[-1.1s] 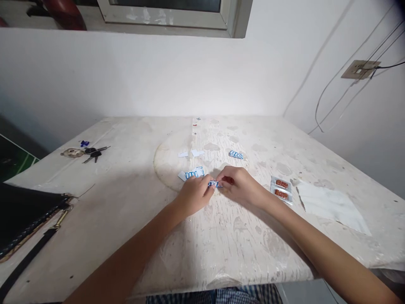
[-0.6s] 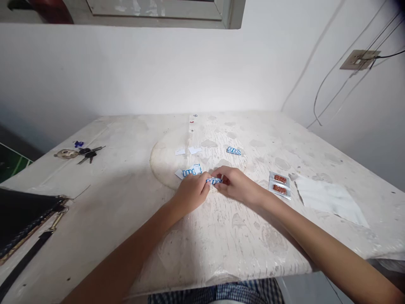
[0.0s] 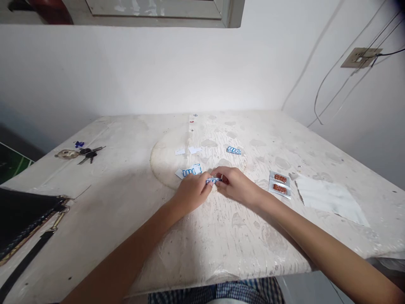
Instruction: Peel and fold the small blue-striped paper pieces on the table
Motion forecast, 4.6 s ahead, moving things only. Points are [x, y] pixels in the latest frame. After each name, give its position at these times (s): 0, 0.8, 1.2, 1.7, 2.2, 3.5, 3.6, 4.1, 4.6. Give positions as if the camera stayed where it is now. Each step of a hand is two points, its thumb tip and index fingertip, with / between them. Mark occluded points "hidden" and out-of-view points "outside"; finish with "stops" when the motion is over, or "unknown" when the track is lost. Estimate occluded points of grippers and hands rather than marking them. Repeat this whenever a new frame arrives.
blue-striped paper piece: [189, 172] [189, 172] [189, 172] [189, 172] [187, 174] [226, 163] [225, 167] [215, 179] hidden
right hand: [221, 184]/[210, 179] [211, 170]/[206, 170] [198, 175]/[200, 174] [197, 178]/[196, 171] [190, 178]/[189, 171] [224, 166]/[223, 162] [225, 169]/[225, 168] [225, 180]/[218, 186] [228, 177]/[213, 171]

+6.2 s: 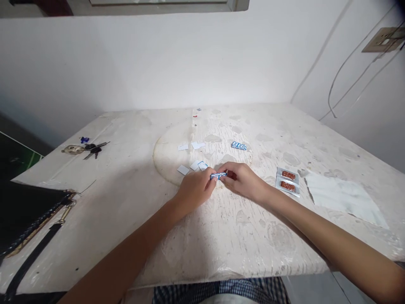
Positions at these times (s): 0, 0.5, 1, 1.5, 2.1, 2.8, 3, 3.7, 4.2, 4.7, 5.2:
stack of blue-striped paper pieces: [218, 175] [220, 175] [219, 176] [217, 176] [218, 178] [219, 181] [220, 182] [212, 176] [211, 176] [210, 174] [215, 174]
blue-striped paper piece: [202, 165] [202, 165] [202, 165] [202, 165] [202, 165] [200, 167] [201, 165] [210, 171] hidden hidden hidden
left hand: [214, 177]/[214, 180] [212, 172]/[213, 181] [212, 177]/[215, 178] [212, 178]/[213, 180] [211, 180]/[210, 183] [204, 186]/[211, 188] [203, 190]/[212, 190] [206, 177]/[206, 179] [205, 180]/[206, 181] [208, 178]/[206, 181] [207, 178]/[208, 178]
right hand: [224, 178]/[218, 177] [224, 178]/[217, 177] [222, 177]/[218, 178] [219, 178]/[217, 179] [205, 168]/[202, 165] [203, 174]/[198, 166] [202, 171]/[204, 168] [214, 174]/[211, 176] [217, 178]/[216, 180] [216, 169]/[219, 166] [205, 170]/[196, 156]

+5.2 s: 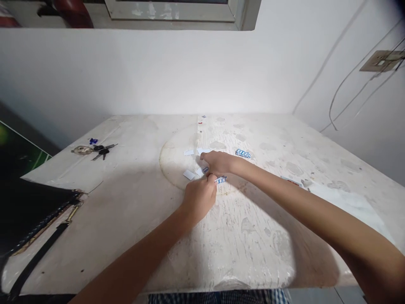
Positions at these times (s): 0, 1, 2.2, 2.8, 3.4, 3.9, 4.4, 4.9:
blue-striped paper piece: [205, 169] [207, 158] hidden hidden hidden hidden hidden hidden
white-backed paper piece: [202, 150] [202, 150] [202, 150] [202, 150] [200, 149] [197, 147] [221, 172] hidden
right hand: [211, 175]/[202, 161] [211, 165]/[203, 148] [223, 182]/[226, 186] [225, 163]/[225, 168] [202, 157]/[199, 150] [202, 154]/[203, 154] [229, 171]/[224, 177] [227, 183]/[225, 188]

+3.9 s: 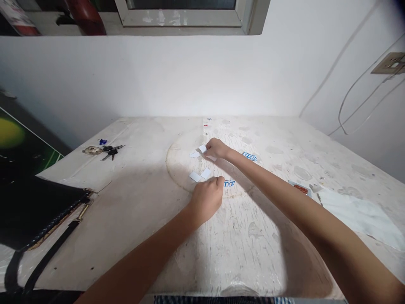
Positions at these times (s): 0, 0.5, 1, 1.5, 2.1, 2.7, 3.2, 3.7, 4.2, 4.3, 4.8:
white-backed paper piece: [203, 149] [229, 175] hidden hidden hidden hidden hidden hidden hidden hidden hidden
left hand: [215, 188]/[219, 189] [219, 185]/[220, 186] [224, 188]/[222, 185] [225, 189]/[221, 184] [230, 186]/[223, 186] [226, 184]/[220, 187] [223, 178]/[219, 189] [222, 180]/[222, 189] [225, 181]/[223, 187] [224, 182]/[224, 186] [221, 186]/[225, 185]
right hand: [208, 155]/[210, 155] [237, 173]/[231, 179] [234, 186]/[232, 190] [233, 186]/[232, 187] [250, 175]/[237, 172] [245, 175]/[240, 179] [245, 181]/[235, 183] [239, 187]/[244, 189] [231, 187]/[235, 182] [232, 186]/[230, 176] [234, 186]/[231, 187]

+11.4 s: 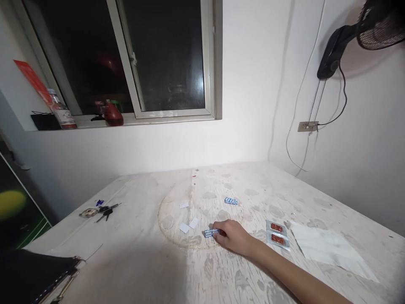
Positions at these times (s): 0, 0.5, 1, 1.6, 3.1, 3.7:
stack of blue-striped paper pieces: [210, 233] [211, 233] [210, 235] [210, 236] [209, 221] [209, 230]

